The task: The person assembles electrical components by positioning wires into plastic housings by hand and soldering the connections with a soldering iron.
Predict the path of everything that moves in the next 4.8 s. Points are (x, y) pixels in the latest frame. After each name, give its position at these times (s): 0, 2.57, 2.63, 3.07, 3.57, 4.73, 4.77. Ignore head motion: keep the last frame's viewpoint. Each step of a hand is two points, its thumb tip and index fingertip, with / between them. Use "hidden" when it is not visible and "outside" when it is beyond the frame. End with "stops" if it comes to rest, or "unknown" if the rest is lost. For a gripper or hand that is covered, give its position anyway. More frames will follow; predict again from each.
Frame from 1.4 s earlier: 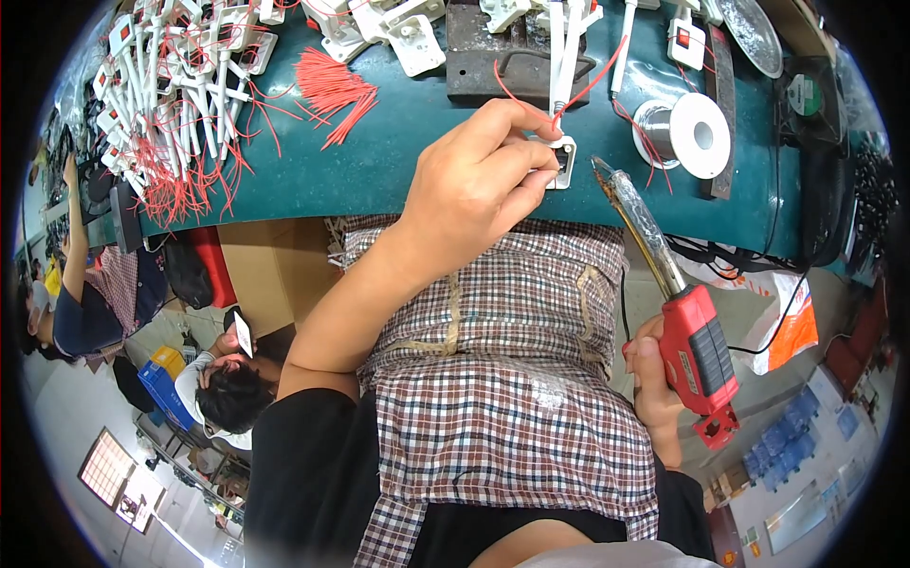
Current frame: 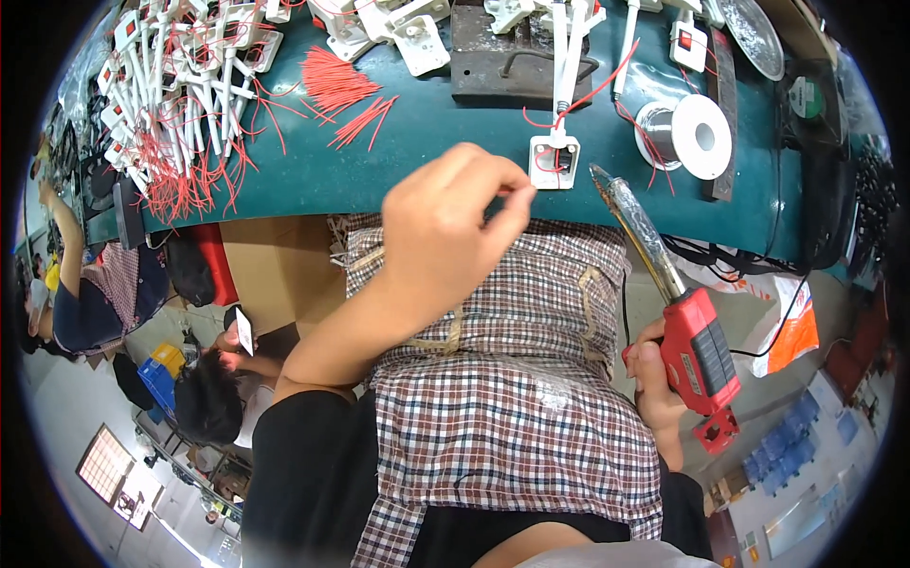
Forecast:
red soldering gun: (688, 319) (692, 325) (695, 324) (716, 328) (729, 321) (729, 305) (731, 307)
white switch housing with stem: (557, 108) (557, 108) (557, 108) (557, 108) (522, 91) outside outside
short red wire: hidden (558, 175) (558, 175) (540, 185) (555, 200) hidden hidden
left hand: (515, 192)/(511, 186) (544, 187)/(541, 177) (544, 187)/(541, 177) (540, 151)/(515, 140) (552, 139)/(525, 125) (249, 38)/(270, 19) (325, 26)/(339, 16)
right hand: (638, 345)/(643, 334) (639, 346)/(643, 342) (642, 344)/(646, 342) (662, 342)/(662, 341) (679, 335)/(672, 337) (685, 322)/(677, 326) (684, 323)/(676, 328)

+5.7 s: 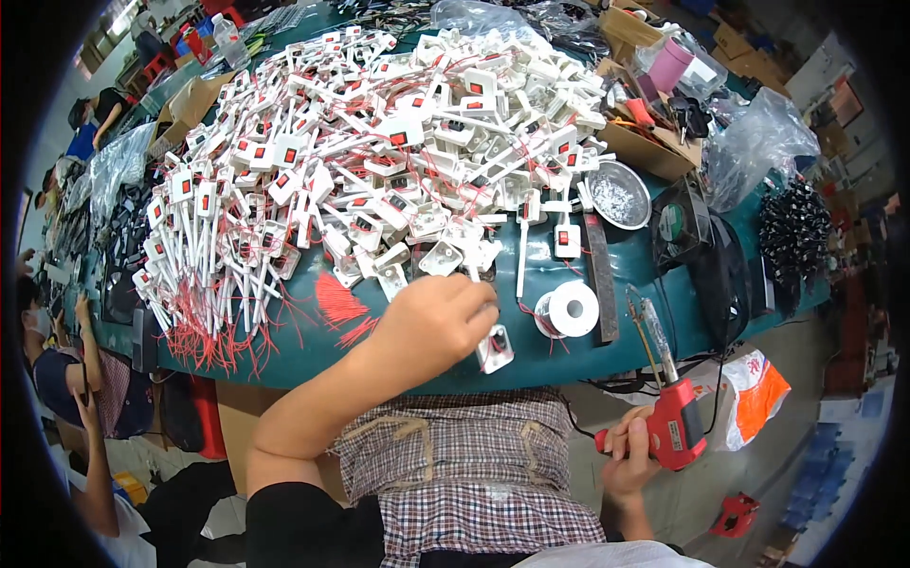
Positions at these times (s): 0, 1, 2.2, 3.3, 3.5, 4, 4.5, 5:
red soldering gun: (674, 402) (666, 401) (599, 421) (582, 415) (588, 415) (582, 416) (584, 419) (591, 419)
left hand: (476, 323)/(487, 313) (477, 376)/(482, 367) (462, 353)/(459, 348) stops
right hand: (637, 418)/(629, 425) (624, 426)/(617, 435) (563, 454)/(565, 451) (550, 456)/(553, 446) stops

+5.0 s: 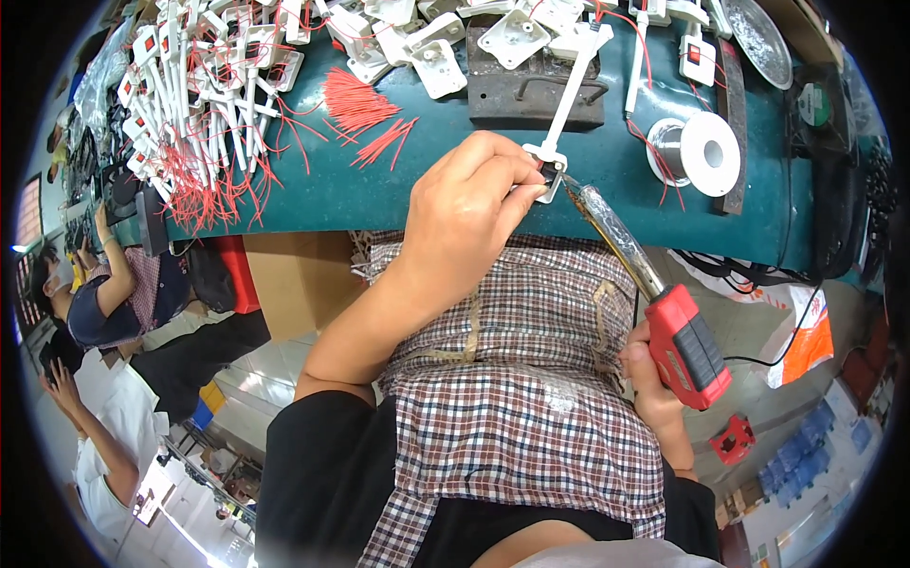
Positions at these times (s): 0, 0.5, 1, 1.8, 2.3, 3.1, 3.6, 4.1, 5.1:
red soldering gun: (675, 315) (690, 319) (690, 323) (668, 311) (664, 308) (666, 313) (670, 314) (669, 314) (710, 313)
short red wire: hidden hidden (438, 140) (541, 187) stops
left hand: (532, 189)/(527, 181) (444, 147)/(423, 145) (432, 157)/(416, 159) (526, 201)/(520, 197) unknown
right hand: (618, 352)/(626, 335) (640, 345)/(639, 347) (640, 349)/(639, 346) (625, 345)/(629, 343) (614, 350)/(622, 334) (618, 350)/(625, 338) (624, 347)/(629, 341) (618, 348)/(624, 338) (663, 336)/(659, 340)

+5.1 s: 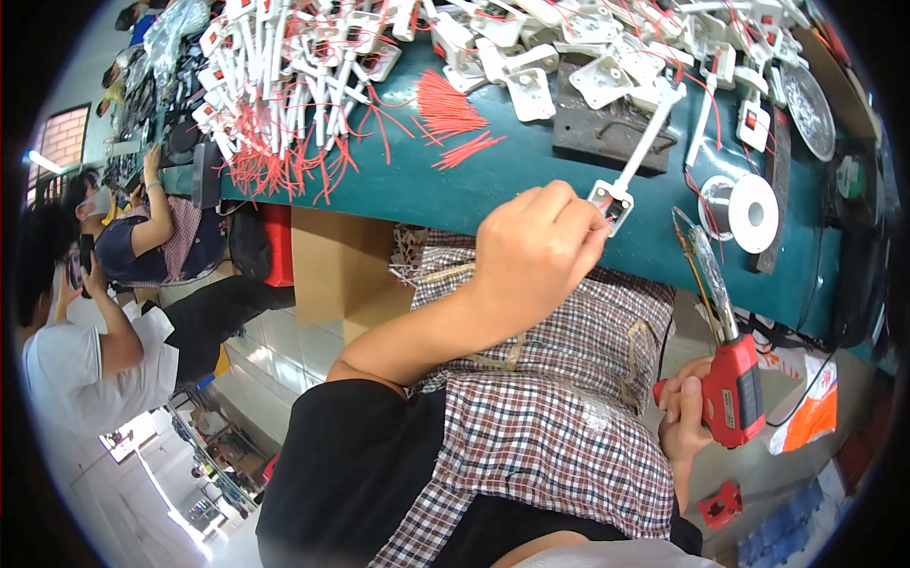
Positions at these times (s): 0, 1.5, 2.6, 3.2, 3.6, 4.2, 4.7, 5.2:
red soldering gun: (732, 362) (774, 357) (767, 362) (767, 379) (760, 379) (736, 377) (708, 368) (697, 356)
white switch housing with stem: hidden hidden (606, 28) (629, 158) (624, 157) (629, 160) stops
left hand: (595, 234)/(587, 231) (231, 25)/outside outside (626, 169)/(631, 158) (598, 241)/(607, 236) (612, 216)/(612, 208) (601, 219)/(603, 211) (599, 218)/(598, 212)
right hand: (687, 378)/(682, 382) (731, 366)/(722, 368) (724, 371)/(719, 373) (719, 385)/(708, 389) (713, 383)/(703, 391) (685, 390)/(679, 395) (651, 391)/(661, 375) (640, 385)/(654, 370)

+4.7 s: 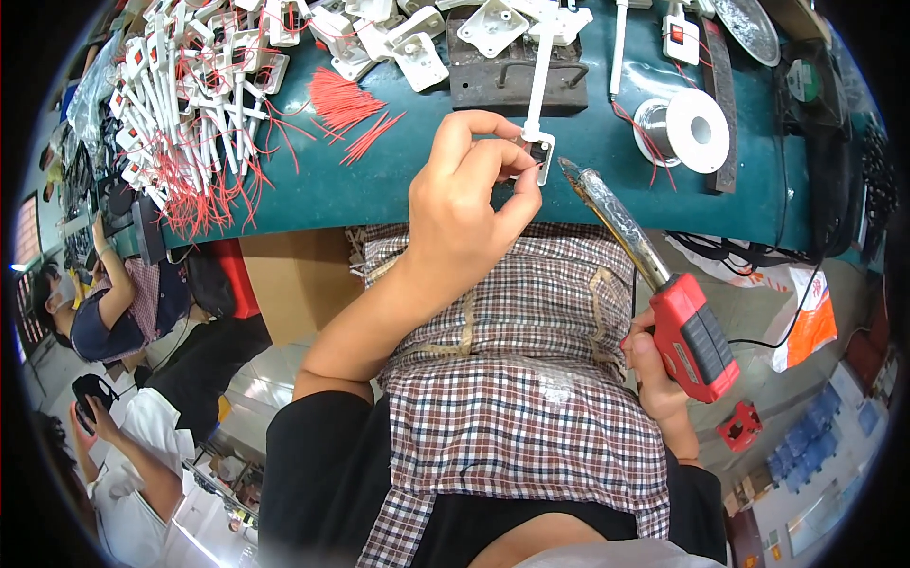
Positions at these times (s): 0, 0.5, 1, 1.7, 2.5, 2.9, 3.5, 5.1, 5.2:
red soldering gun: (684, 305) (668, 295) (691, 299) (668, 303) (662, 297) (669, 302) (666, 300) (682, 307) (682, 306)
right hand: (627, 341)/(633, 322) (612, 337)/(624, 319) (643, 332)/(644, 319) (615, 343)/(624, 327) (613, 338)/(622, 325) (617, 342)/(627, 327) (615, 340)/(625, 326) (626, 343)/(636, 330) (627, 343)/(636, 330)

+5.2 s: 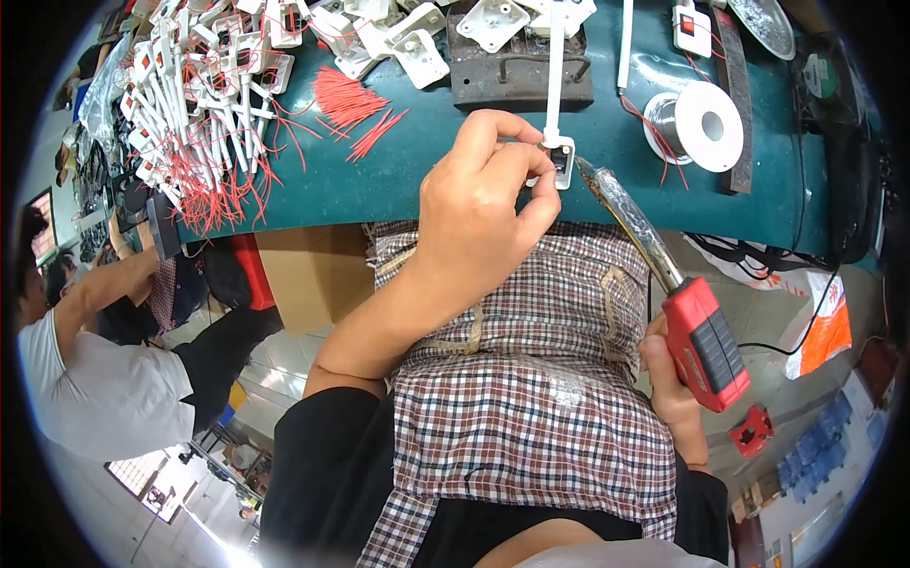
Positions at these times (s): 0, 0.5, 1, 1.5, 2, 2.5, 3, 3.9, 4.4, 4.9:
red soldering gun: (694, 310) (708, 306) (714, 307) (709, 310) (718, 311) (719, 312) (711, 314) (686, 311) stops
short red wire: hidden hidden hidden hidden hidden (393, 120) (417, 118) (560, 176) stops
left hand: (537, 177)/(538, 167) (540, 177)/(537, 167) (551, 184)/(542, 181) (538, 177)/(540, 171) (386, 133)/(368, 130) (386, 132)/(369, 133) (411, 127)/(402, 130) (540, 192)/(539, 192) stops
right hand: (637, 346)/(646, 333) (658, 334)/(663, 334) (664, 331)/(668, 330) (656, 336)/(660, 328) (666, 333)/(668, 338) (665, 336)/(666, 339) (658, 338)/(659, 338) (631, 348)/(642, 331) stops

